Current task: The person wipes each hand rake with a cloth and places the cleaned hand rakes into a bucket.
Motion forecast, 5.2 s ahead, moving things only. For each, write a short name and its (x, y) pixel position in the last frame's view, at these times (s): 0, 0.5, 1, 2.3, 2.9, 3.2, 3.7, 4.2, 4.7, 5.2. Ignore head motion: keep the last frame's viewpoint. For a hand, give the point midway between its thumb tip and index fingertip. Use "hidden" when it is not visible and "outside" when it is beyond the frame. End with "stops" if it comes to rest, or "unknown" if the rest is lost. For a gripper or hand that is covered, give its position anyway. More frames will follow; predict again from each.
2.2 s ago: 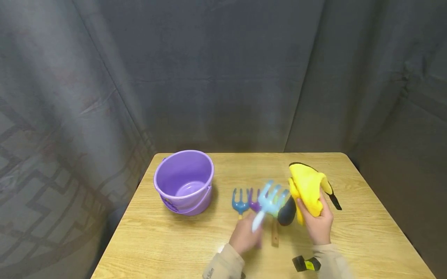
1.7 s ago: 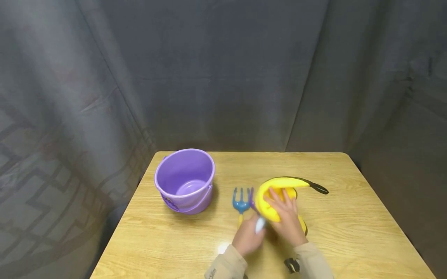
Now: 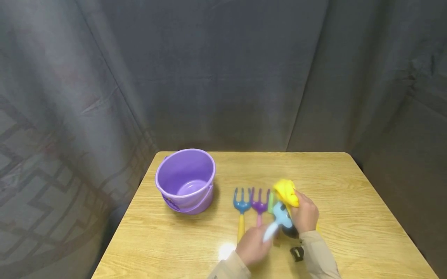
light blue hand rake: (279, 219) (277, 218) (275, 219) (265, 211) (257, 221) (261, 221) (266, 218) (272, 216) stops
yellow and dark gray cloth: (288, 201) (288, 204) (290, 205) (301, 187) (267, 200) (269, 198) (272, 197) (276, 197) (280, 198) (283, 202)
left hand: (275, 239) (269, 236) (267, 235) (264, 234) (265, 231) (266, 230) (266, 231) (266, 234) (265, 233) (263, 228)
right hand: (297, 199) (296, 201) (299, 198) (310, 190) (268, 207) (271, 206) (276, 203) (284, 199) (290, 197) (296, 197)

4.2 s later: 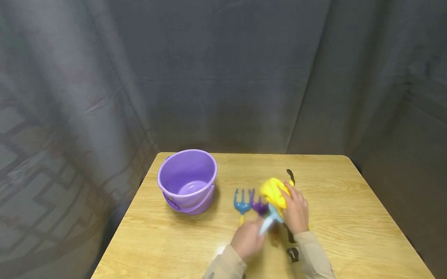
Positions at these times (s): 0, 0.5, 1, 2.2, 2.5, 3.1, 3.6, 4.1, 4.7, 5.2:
light blue hand rake: (273, 216) (275, 218) (275, 217) (270, 216) (263, 213) (256, 216) (260, 219) (269, 220) stops
yellow and dark gray cloth: (277, 198) (280, 199) (284, 203) (303, 199) (319, 198) (271, 202) (270, 203) (276, 206) (281, 207) (281, 205)
right hand: (284, 199) (291, 198) (296, 198) (321, 192) (335, 189) (279, 201) (269, 203) (285, 202) (293, 200) (296, 200)

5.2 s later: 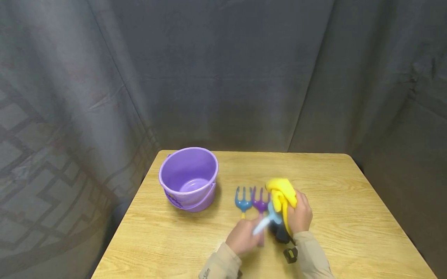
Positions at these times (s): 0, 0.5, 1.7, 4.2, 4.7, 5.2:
light blue hand rake: (272, 216) (271, 216) (266, 209) (275, 202) (277, 205) (278, 206)
yellow and dark gray cloth: (282, 203) (282, 203) (313, 200) hidden hidden (289, 215)
left hand: (268, 231) (267, 229) (265, 231) (273, 221) (273, 227) (274, 225)
right hand: (297, 198) (297, 197) (333, 194) unknown

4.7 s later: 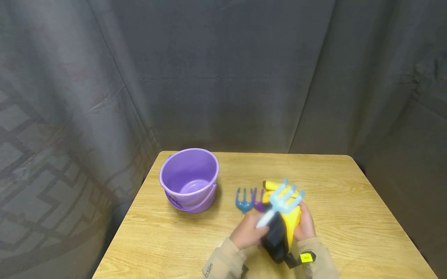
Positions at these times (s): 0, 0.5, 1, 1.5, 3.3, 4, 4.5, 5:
yellow and dark gray cloth: hidden (290, 217) (297, 213) (302, 210) (285, 217) (274, 217) (280, 216) (291, 212)

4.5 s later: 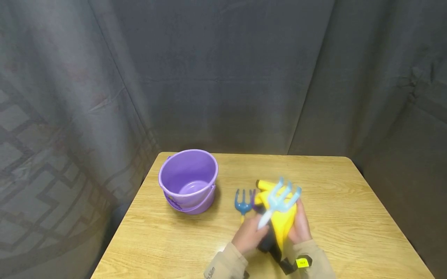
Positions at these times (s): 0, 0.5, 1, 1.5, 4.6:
light blue hand rake: (276, 205) (280, 211) stops
yellow and dark gray cloth: (279, 217) (289, 213) (292, 211) (295, 210) hidden
right hand: (294, 194) (309, 195) (310, 195) (314, 196) unknown

